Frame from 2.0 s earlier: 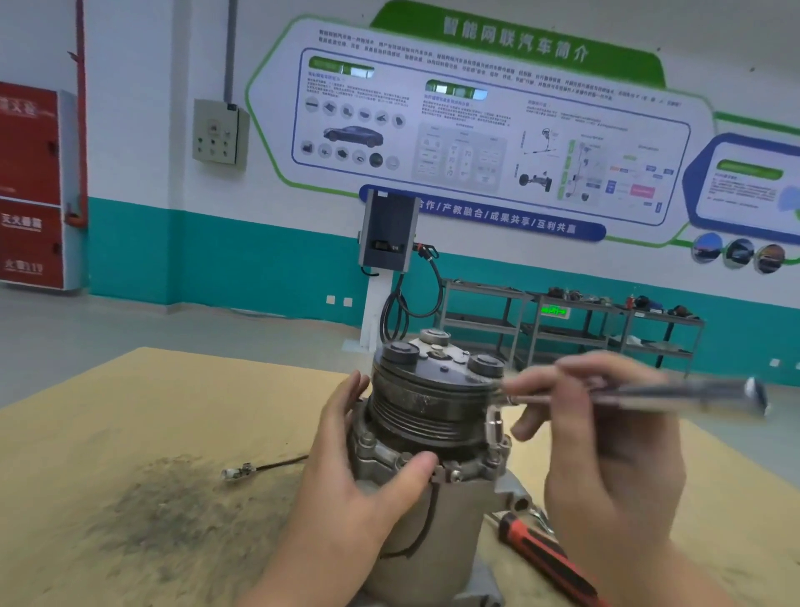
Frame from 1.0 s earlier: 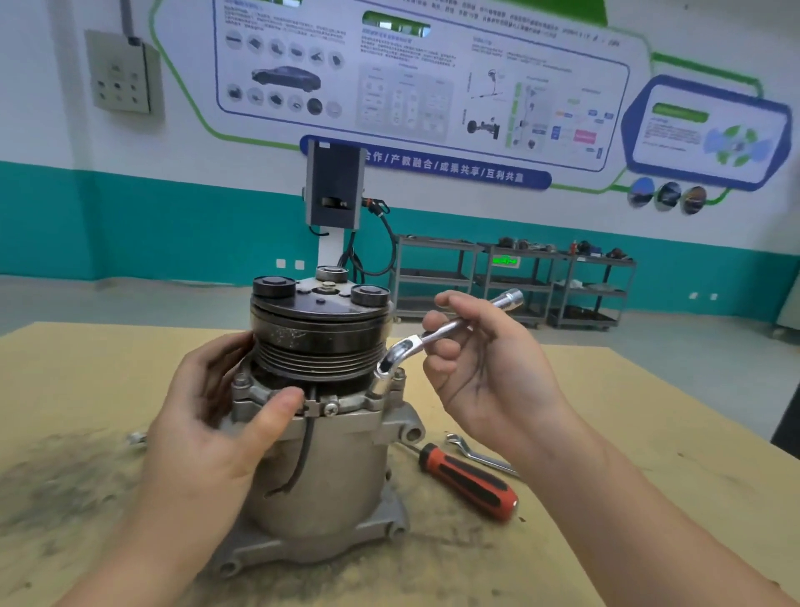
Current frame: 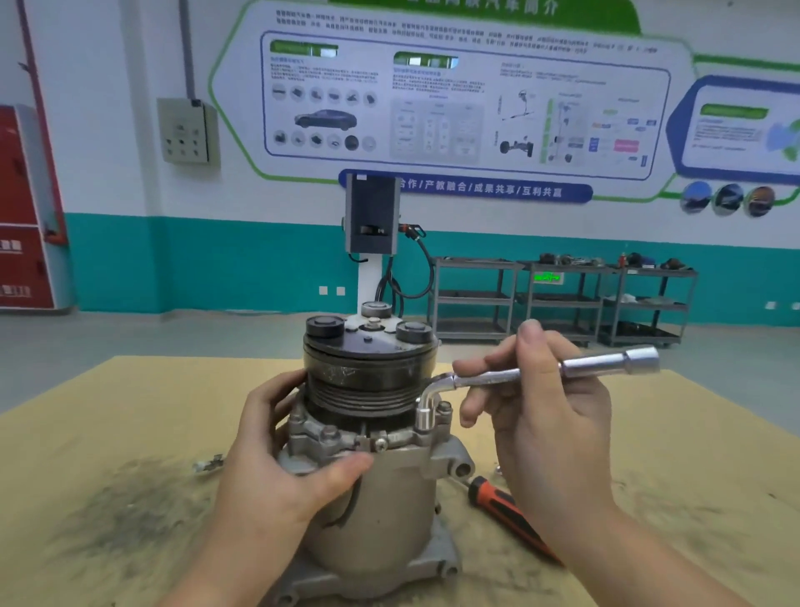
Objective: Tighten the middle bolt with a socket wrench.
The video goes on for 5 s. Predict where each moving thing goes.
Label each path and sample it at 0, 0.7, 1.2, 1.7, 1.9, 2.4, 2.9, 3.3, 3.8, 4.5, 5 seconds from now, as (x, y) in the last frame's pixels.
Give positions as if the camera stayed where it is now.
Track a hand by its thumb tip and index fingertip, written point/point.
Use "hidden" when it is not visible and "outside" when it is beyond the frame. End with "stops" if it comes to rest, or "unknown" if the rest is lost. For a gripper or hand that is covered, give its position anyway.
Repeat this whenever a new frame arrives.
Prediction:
L-shaped chrome socket wrench: (531, 373) (406, 443) (506, 349) (515, 376) (552, 426) (460, 398) (517, 349) (512, 356) (510, 373) (499, 392) (521, 346)
left hand: (367, 479)/(319, 378) (377, 485)/(322, 373) (369, 484)/(322, 383) (372, 487)/(326, 382) (370, 478)/(322, 378) (369, 462)/(321, 379) (368, 476)/(314, 381) (354, 457)/(306, 371) (375, 479)/(310, 365) (372, 474)/(313, 369) (378, 471)/(317, 370)
right hand: (523, 312)/(488, 362) (414, 398)/(381, 377) (499, 340)/(496, 322) (519, 369)/(514, 357) (510, 400)/(494, 387) (438, 382)/(418, 372) (506, 340)/(503, 335) (503, 342)/(507, 344) (507, 347)/(504, 366) (442, 386)/(416, 374) (498, 347)/(497, 338)

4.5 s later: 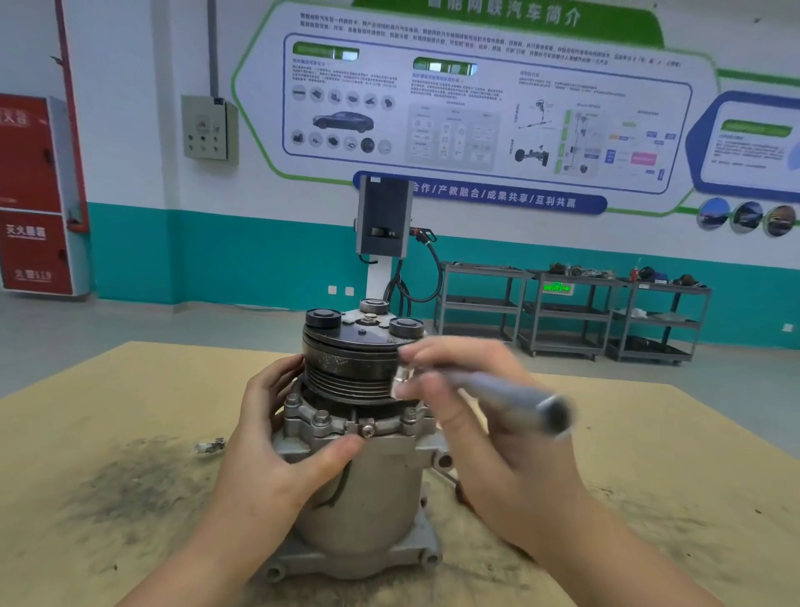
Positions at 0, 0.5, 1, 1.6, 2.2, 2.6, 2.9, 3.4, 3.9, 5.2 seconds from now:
L-shaped chrome socket wrench: (475, 384) (504, 345) (482, 366) (379, 451) (511, 342) (485, 353) (488, 369) (420, 463) (526, 352) (450, 461)
left hand: (356, 454)/(310, 357) (363, 453)/(313, 357) (362, 449)/(308, 357) (349, 434)/(316, 361) (332, 416)/(314, 360) (334, 414)/(313, 361) (336, 413)/(316, 361) (335, 415)/(318, 362) (333, 414)/(315, 361) (366, 455)/(318, 361)
right hand: (424, 376)/(400, 364) (484, 346)/(481, 337) (478, 343)/(470, 350) (377, 422)/(385, 399) (476, 335)/(484, 320) (458, 347)/(463, 345) (467, 360)/(474, 359) (387, 411)/(393, 396) (510, 329)/(509, 326) (396, 409)/(422, 389)

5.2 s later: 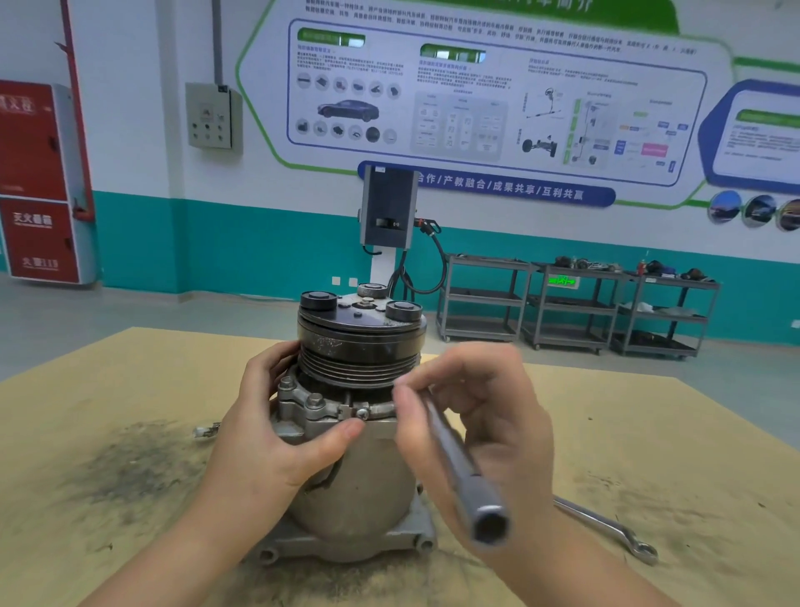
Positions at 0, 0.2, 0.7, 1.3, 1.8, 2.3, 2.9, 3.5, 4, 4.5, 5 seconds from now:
L-shaped chrome socket wrench: (444, 444) (359, 439) (515, 335) (484, 350) (507, 422) (358, 407) (491, 334) (512, 377) (353, 438) (500, 336) (487, 344)
right hand: (390, 390)/(416, 371) (369, 407)/(368, 382) (498, 327)/(504, 311) (472, 336)/(472, 334) (447, 359)/(433, 372) (390, 374)/(373, 350) (486, 318)/(466, 314) (498, 339)/(488, 352) (381, 395)/(366, 372) (481, 329)/(485, 315) (473, 335)/(473, 330)

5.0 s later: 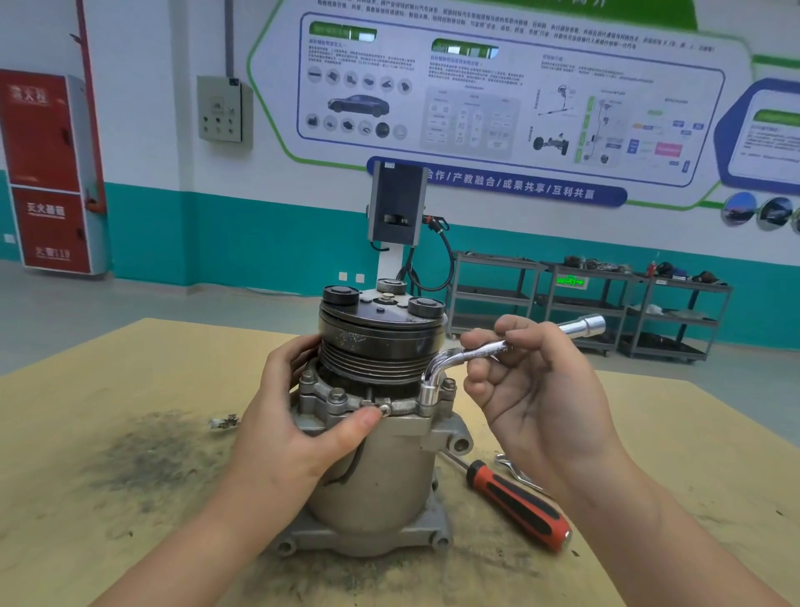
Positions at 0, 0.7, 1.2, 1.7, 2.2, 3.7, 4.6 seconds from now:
L-shaped chrome socket wrench: (510, 343) (495, 441) (541, 317) (513, 341) (545, 390) (510, 344) (539, 386)
left hand: (376, 424)/(335, 339) (383, 430)/(338, 338) (360, 409)/(331, 340) (350, 390)/(332, 337) (386, 436)/(336, 338) (385, 429)/(337, 338) (383, 429)/(332, 336)
right hand: (495, 334)/(496, 328) (428, 385)/(423, 380) (512, 304)/(515, 273) (498, 332)/(495, 316) (516, 341)/(508, 349) (495, 329)/(494, 322) (496, 355)/(465, 352)

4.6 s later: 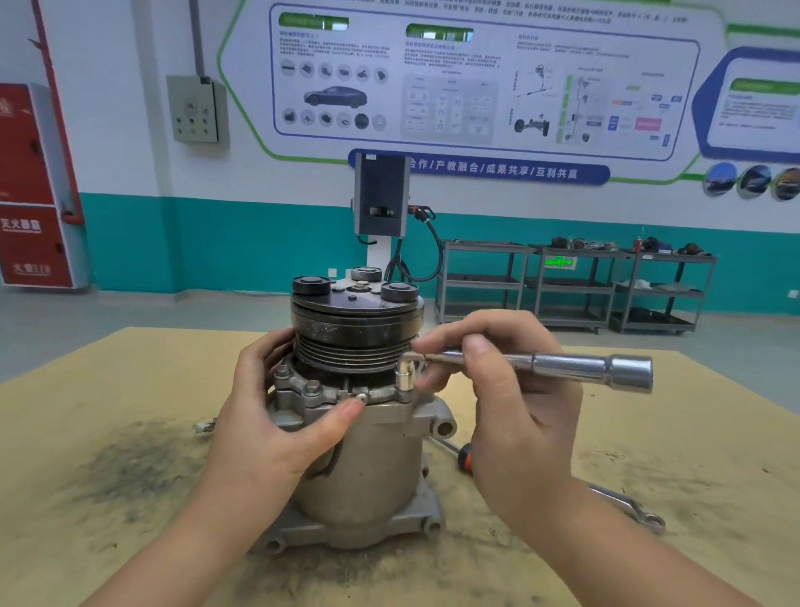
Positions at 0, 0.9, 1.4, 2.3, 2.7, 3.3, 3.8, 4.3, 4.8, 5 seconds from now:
L-shaped chrome socket wrench: (512, 362) (499, 317) (525, 354) (507, 315) (538, 324) (539, 318) (541, 318) (552, 379) (571, 294) (554, 306)
grey metal AC compressor with black pulley: (356, 411) (355, 409) (357, 411) (354, 409) (354, 409) (389, 392) (394, 405) stops
left hand: (360, 418)/(304, 328) (342, 400)/(307, 330) (358, 418)/(311, 331) (358, 419)/(306, 330) (363, 415)/(308, 329) (487, 383)/(328, 334) (398, 400)/(321, 293) (370, 392)/(360, 324) (392, 382)/(386, 305) (391, 389)/(389, 313)
right hand: (468, 334)/(437, 333) (485, 303)/(481, 305) (482, 326)/(475, 324) (488, 303)/(491, 299) (509, 293)/(500, 290) (514, 305)/(537, 290) (518, 312)/(534, 297) (509, 330)/(488, 337) (531, 258)/(550, 254) (536, 282)/(555, 270)

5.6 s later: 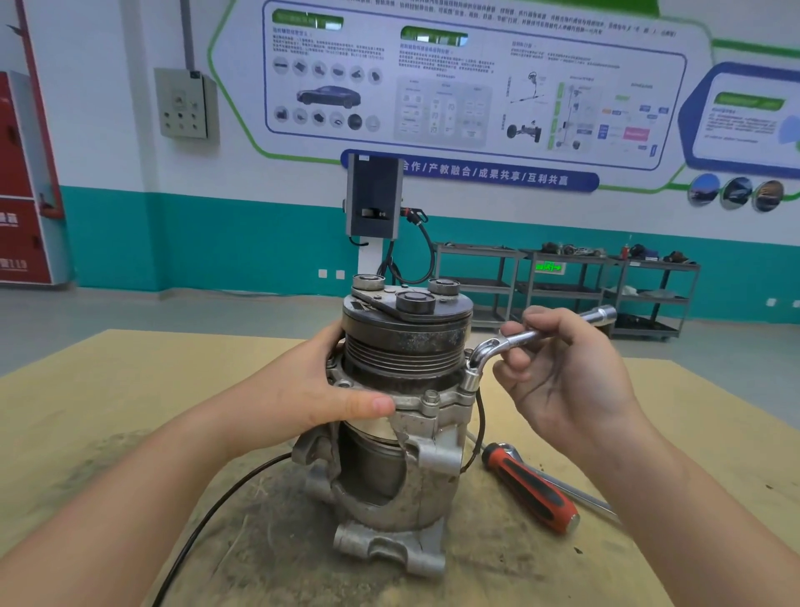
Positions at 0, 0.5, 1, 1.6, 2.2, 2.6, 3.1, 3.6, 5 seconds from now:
L-shaped chrome socket wrench: (538, 334) (567, 339) (582, 369) (530, 343) (540, 387) (475, 403) (635, 270) (546, 302) (514, 325)
grey metal AC compressor with black pulley: (399, 423) (398, 423) (398, 422) (397, 422) (395, 422) (393, 422) (401, 414) (380, 403) (364, 422)
left hand: (401, 402)/(395, 320) (404, 406)/(397, 322) (402, 406)/(396, 321) (398, 404)/(394, 321) (399, 407)/(390, 320) (398, 408)/(393, 316) (426, 400)/(396, 311) (438, 389)/(299, 320) (376, 432)/(301, 327)
right hand: (517, 320)/(524, 320) (530, 328)/(540, 318) (534, 336)/(512, 336) (504, 317)/(513, 320) (480, 338)/(481, 330) (416, 371)/(413, 353) (576, 248)/(599, 232) (527, 275)/(538, 259) (499, 310)/(504, 299)

